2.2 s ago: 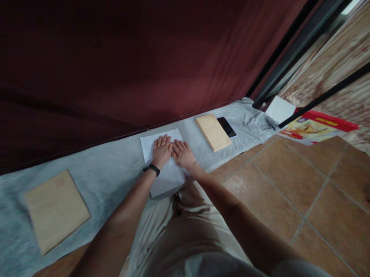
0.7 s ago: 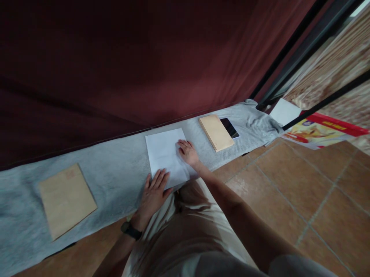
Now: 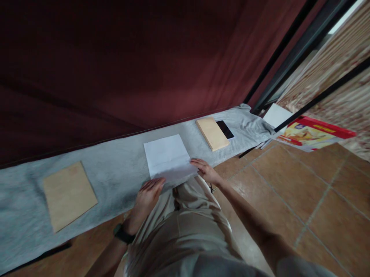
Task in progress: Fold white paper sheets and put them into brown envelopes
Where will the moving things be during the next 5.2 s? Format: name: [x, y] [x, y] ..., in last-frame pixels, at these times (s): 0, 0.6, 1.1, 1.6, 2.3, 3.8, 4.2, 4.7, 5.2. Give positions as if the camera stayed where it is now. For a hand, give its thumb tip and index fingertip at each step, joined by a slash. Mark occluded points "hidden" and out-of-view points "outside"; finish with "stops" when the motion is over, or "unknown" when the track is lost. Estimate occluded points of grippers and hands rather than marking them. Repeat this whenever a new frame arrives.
white paper sheet: [169, 160] [169, 162] [170, 161] [169, 154] [169, 150] stops
left hand: [162, 187]/[167, 181] [155, 181]/[158, 173] [155, 187]/[163, 182] [154, 170]/[155, 171] [151, 151]/[151, 154] [166, 152]/[164, 144] [165, 153]/[164, 145] [166, 153]/[164, 144] [172, 149]/[172, 141]
right hand: [198, 170]/[189, 165] [192, 169]/[186, 167] [193, 173]/[186, 172] [189, 159]/[189, 162] [186, 147]/[188, 150] [175, 151]/[176, 144] [168, 149]/[168, 142] [173, 150]/[174, 142] [176, 150]/[177, 143]

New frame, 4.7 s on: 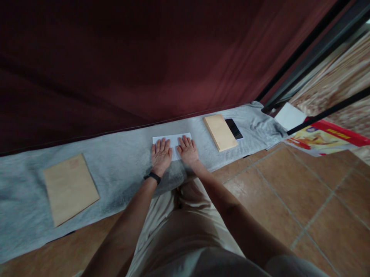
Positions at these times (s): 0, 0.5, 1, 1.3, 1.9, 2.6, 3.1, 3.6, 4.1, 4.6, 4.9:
white paper sheet: [173, 147] [173, 147] [173, 148] [173, 148] [173, 148] [174, 148] [173, 148] [173, 148] [173, 149] [177, 141] [175, 135]
left hand: [170, 150]/[169, 141] [177, 146]/[177, 138] [173, 142]/[171, 134] [167, 148]/[163, 139] [171, 162]/[171, 151] [175, 166]/[173, 156] [175, 166]/[175, 155] [175, 166]/[175, 155] [176, 166]/[173, 155] [173, 167]/[172, 154] [160, 162]/[156, 152]

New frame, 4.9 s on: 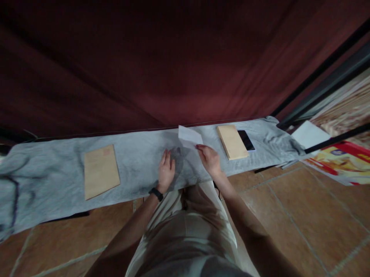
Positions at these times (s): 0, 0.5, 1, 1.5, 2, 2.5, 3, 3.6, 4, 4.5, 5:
white paper sheet: [191, 138] [189, 157] [189, 158] [190, 157] [188, 154] [188, 153] [187, 153] [187, 151] [186, 150] stops
left hand: [173, 160]/[171, 151] [193, 163]/[196, 155] [192, 155]/[195, 148] [186, 175]/[188, 167] [177, 173]/[185, 166] [182, 171]/[186, 165] [180, 170]/[182, 169] [177, 160]/[177, 162] [176, 158]/[176, 161] [175, 152]/[174, 155] [174, 148]/[172, 151]
right hand: [199, 153]/[196, 150] [195, 177]/[189, 170] [195, 176]/[190, 168] [194, 175]/[190, 166] [195, 169]/[188, 162] [196, 169]/[189, 161] [199, 165]/[194, 165] [199, 156]/[199, 154] [198, 152]/[200, 147] [197, 147]/[199, 144] [197, 143]/[197, 142]

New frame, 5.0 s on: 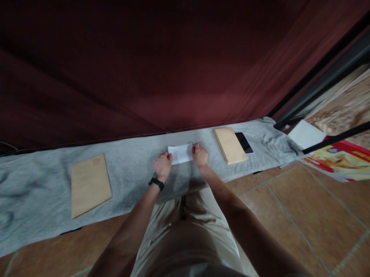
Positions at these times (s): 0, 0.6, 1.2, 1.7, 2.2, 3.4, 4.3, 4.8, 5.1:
left hand: [170, 155]/[168, 158] [169, 155]/[168, 156] [182, 158]/[181, 150] [177, 159]/[173, 150] [177, 159]/[173, 150] [185, 154]/[183, 147] [175, 159]/[171, 150] stops
right hand: [194, 148]/[195, 147] [184, 157]/[184, 150] [185, 158]/[184, 150] [190, 157]/[192, 149] [181, 156]/[180, 149] [187, 154]/[186, 146] [188, 152]/[190, 145] [194, 153]/[193, 152] [193, 152]/[190, 153]

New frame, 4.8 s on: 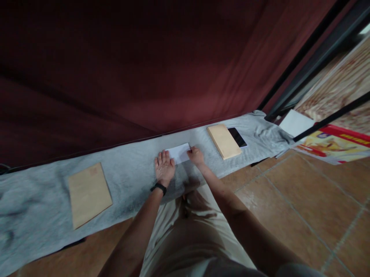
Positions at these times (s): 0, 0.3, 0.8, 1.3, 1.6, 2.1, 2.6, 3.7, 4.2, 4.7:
white paper sheet: [177, 155] [177, 152] [181, 163] [180, 165] [175, 167] stops
left hand: [172, 160]/[168, 152] [170, 159]/[166, 152] [158, 158]/[159, 153] [172, 158]/[172, 158] [165, 164]/[163, 159] [184, 169]/[183, 160] [177, 171]/[175, 161] [179, 176]/[180, 165] [176, 176]/[178, 165] [175, 175]/[178, 166]
right hand: [190, 152]/[189, 151] [189, 151]/[186, 153] [194, 168]/[188, 168] [193, 163]/[189, 166] [188, 162]/[183, 159] [182, 171]/[180, 162] stops

